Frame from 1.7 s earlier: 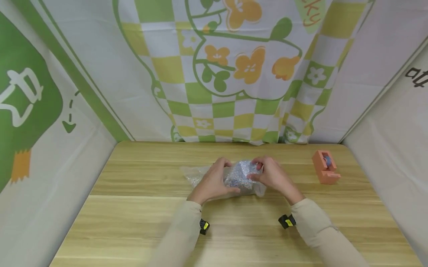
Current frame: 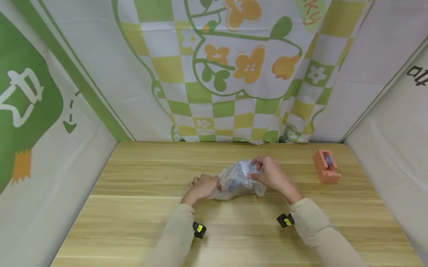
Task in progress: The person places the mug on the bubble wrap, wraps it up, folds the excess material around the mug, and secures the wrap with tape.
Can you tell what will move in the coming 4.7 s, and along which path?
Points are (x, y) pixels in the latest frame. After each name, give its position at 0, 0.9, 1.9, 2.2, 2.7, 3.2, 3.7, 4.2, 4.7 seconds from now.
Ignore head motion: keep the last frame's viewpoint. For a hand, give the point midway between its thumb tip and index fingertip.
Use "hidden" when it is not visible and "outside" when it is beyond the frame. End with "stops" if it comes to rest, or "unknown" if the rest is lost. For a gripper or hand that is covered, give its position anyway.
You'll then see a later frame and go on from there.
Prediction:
left hand: (214, 185) (215, 187) (209, 184) (212, 180) (220, 164) (227, 176) (232, 174) (225, 172) (221, 163)

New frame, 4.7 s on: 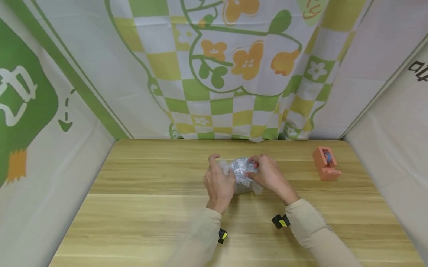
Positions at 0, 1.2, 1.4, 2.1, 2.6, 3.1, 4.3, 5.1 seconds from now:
left hand: (219, 161) (241, 171) (241, 171) (242, 172) (243, 174) (237, 173) (234, 179) (238, 176)

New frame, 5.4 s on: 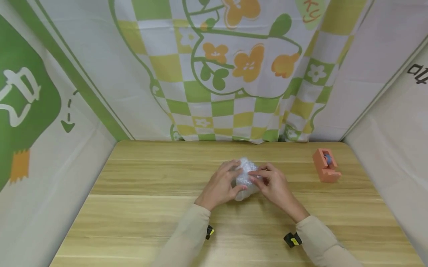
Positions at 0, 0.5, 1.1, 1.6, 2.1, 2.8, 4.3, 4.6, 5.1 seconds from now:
right hand: (243, 176) (244, 175) (326, 172) (323, 173) (321, 172) (337, 168) (321, 176) (323, 176) (324, 177)

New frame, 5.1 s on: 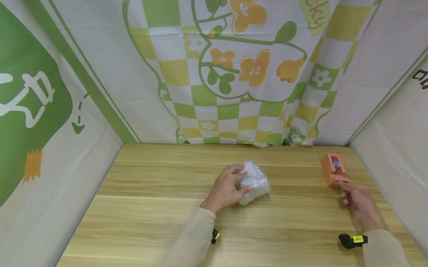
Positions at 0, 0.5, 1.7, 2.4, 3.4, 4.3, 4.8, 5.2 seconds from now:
piece of clear tape: hidden hidden hidden (338, 179) (316, 180) (251, 172) (252, 174) hidden
right hand: (329, 181) (331, 180) (331, 179) (330, 178) (306, 179) (245, 172) (246, 170) (250, 166)

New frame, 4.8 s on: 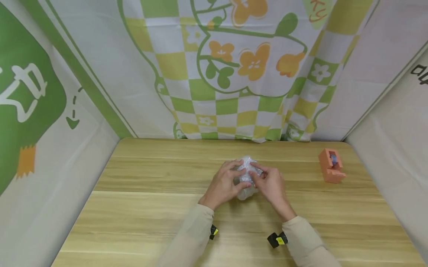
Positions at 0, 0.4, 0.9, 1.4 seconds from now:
right hand: (244, 166) (248, 161) (252, 165) (250, 172)

